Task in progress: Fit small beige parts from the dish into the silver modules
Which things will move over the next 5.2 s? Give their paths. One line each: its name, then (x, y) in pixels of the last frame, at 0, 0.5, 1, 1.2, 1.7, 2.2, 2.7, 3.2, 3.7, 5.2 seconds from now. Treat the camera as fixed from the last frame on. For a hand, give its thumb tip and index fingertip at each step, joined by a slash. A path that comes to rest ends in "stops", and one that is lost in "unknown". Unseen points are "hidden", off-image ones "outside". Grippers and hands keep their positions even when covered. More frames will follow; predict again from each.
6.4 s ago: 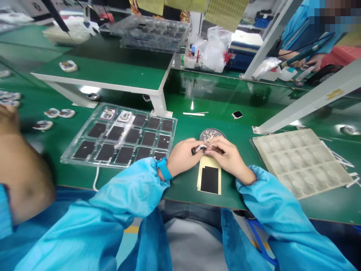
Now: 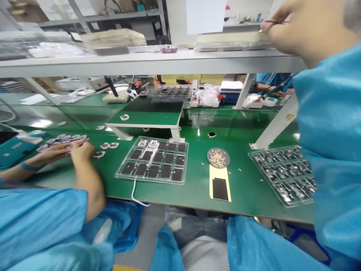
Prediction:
black tweezers: (276, 22) (303, 166) (284, 162) (264, 155) (263, 153) (233, 149) (228, 160) (225, 163) (230, 159) (227, 165)
silver module: (153, 143) (153, 143) (153, 143) (152, 142) (184, 149) (209, 158) (208, 162) (212, 170) stops
right hand: (269, 22)/(275, 48) (290, 165)/(285, 162) (274, 162)/(273, 162) (259, 156)/(261, 155) (259, 156)/(263, 158) (234, 141)/(231, 150) (223, 163)/(224, 162) (221, 165)/(222, 165) (225, 162)/(227, 160) (222, 170)/(220, 166)

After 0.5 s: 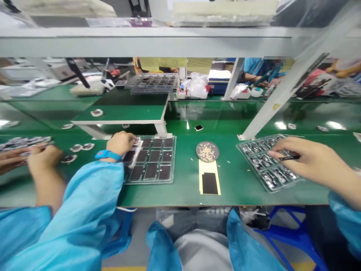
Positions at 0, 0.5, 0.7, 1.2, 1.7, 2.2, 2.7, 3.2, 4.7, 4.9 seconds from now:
black tweezers: (289, 157) (269, 152) (252, 146) (251, 144) (221, 143) (217, 154) (214, 157) (219, 154) (216, 160) (221, 161)
silver module: (136, 142) (136, 140) (135, 140) (169, 147) (197, 154) (197, 158) (201, 166) (201, 166) (201, 165) (200, 162)
left hand: (137, 140)/(136, 139) (139, 141)/(135, 137) (137, 141)/(133, 137) (172, 147)/(172, 141) (200, 149)/(202, 149) (202, 159)/(202, 155) (202, 163)/(204, 162) (203, 164)/(206, 163) (201, 166)/(206, 161) (202, 163)/(205, 156)
right hand: (276, 157)/(272, 154) (260, 153)/(259, 152) (247, 148)/(248, 147) (247, 147)/(251, 149) (223, 135)/(220, 144) (212, 158)/(213, 157) (210, 160)/(211, 160) (214, 157)/(216, 155) (211, 165)/(209, 162) (213, 165)/(213, 160)

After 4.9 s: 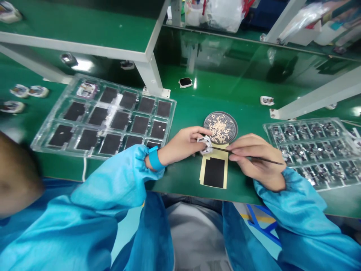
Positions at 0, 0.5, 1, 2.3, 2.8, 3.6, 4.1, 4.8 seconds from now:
black tweezers: (246, 156) (250, 130) (292, 131) (235, 147) (232, 141) stops
silver module: (205, 145) (210, 143) (207, 145) (204, 137) (212, 138) stops
left hand: (208, 147)/(214, 136) (214, 145)/(212, 139) (214, 143)/(215, 141) (206, 142)/(213, 129) (211, 147)/(216, 127) (210, 148)/(217, 131) (213, 148)/(218, 132) (218, 147)/(223, 135)
right hand: (228, 156)/(233, 154) (253, 123)/(251, 126) (281, 133)/(284, 129) (217, 148)/(220, 153) (216, 144)/(220, 153) (217, 143)/(220, 150) (217, 143)/(224, 153) (214, 144)/(217, 140)

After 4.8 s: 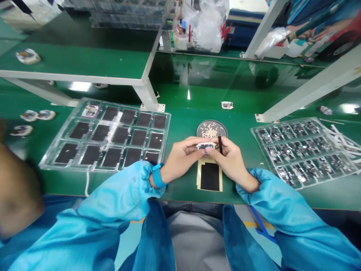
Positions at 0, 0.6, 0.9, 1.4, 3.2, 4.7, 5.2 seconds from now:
black tweezers: (221, 145) (221, 141) (220, 143) (222, 151) (246, 127) (232, 149) (231, 149)
silver module: (206, 146) (207, 144) (205, 144) (202, 149) (159, 93) stops
left hand: (209, 152)/(212, 140) (207, 148)/(211, 142) (206, 149)/(209, 143) (203, 152)/(209, 146) (134, 104)/(128, 96) (202, 149)/(203, 145) (202, 149)/(204, 145)
right hand: (206, 149)/(209, 146) (203, 146)/(210, 148) (204, 149)/(209, 147) (208, 153)/(208, 149) (235, 130)/(234, 130) (216, 153)/(217, 150) (214, 153)/(217, 149)

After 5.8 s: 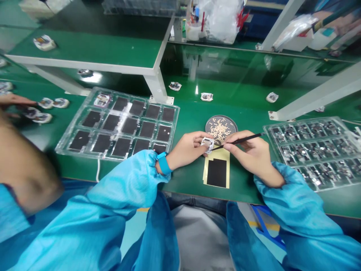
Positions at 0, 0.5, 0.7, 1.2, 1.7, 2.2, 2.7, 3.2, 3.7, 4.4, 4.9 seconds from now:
black tweezers: (237, 142) (245, 144) (240, 146) (246, 148) (290, 122) (304, 125) (243, 133) (229, 133) (229, 133) (231, 133) (233, 135)
silver module: (208, 145) (210, 146) (210, 146) (213, 149) (210, 150) (210, 151) (206, 139) (210, 136) stops
small circuit board: hidden hidden hidden hidden hidden hidden (220, 140) (211, 139) stops
left hand: (210, 147)/(214, 138) (213, 148)/(217, 139) (213, 148)/(218, 139) (219, 153)/(221, 141) (219, 153)/(214, 142) (216, 148)/(212, 144) (205, 131)/(211, 130) (210, 143)/(214, 128) (209, 144)/(217, 129) (213, 144)/(218, 131) (217, 148)/(216, 130)
right hand: (225, 146)/(228, 142) (232, 150)/(237, 146) (228, 151)/(231, 148) (227, 151)/(231, 147) (301, 117)/(279, 121) (291, 128)/(299, 133) (227, 141)/(228, 140) (215, 139)/(217, 144) (215, 139)/(219, 147) (215, 140)/(218, 145) (214, 141)/(218, 134)

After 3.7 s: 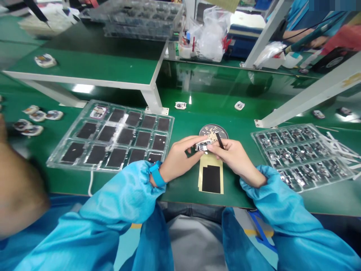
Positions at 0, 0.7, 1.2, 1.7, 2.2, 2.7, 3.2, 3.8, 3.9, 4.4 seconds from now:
black tweezers: (219, 141) (221, 141) (223, 143) (218, 144) (218, 145) (228, 143) (219, 152) (220, 148) (219, 148) (226, 145)
silver module: (203, 145) (203, 146) (205, 146) (206, 148) (208, 149) (211, 148) (208, 149) (207, 149) (207, 150) (213, 151)
left hand: (203, 151)/(209, 138) (206, 151)/(209, 139) (209, 155)/(208, 138) (208, 152)/(209, 142) (206, 153)/(209, 146) (206, 151)/(211, 144) (203, 152)/(211, 146) (208, 152)/(207, 146) (207, 152)/(208, 145) (208, 148)/(212, 143)
right hand: (207, 147)/(212, 154) (208, 148)/(211, 152) (207, 149)/(210, 142) (203, 149)/(204, 149) (202, 149)/(208, 152) (211, 147)/(213, 144) (209, 153)/(207, 151) (210, 150)/(208, 143) (209, 150)/(208, 146) (217, 145)/(217, 144)

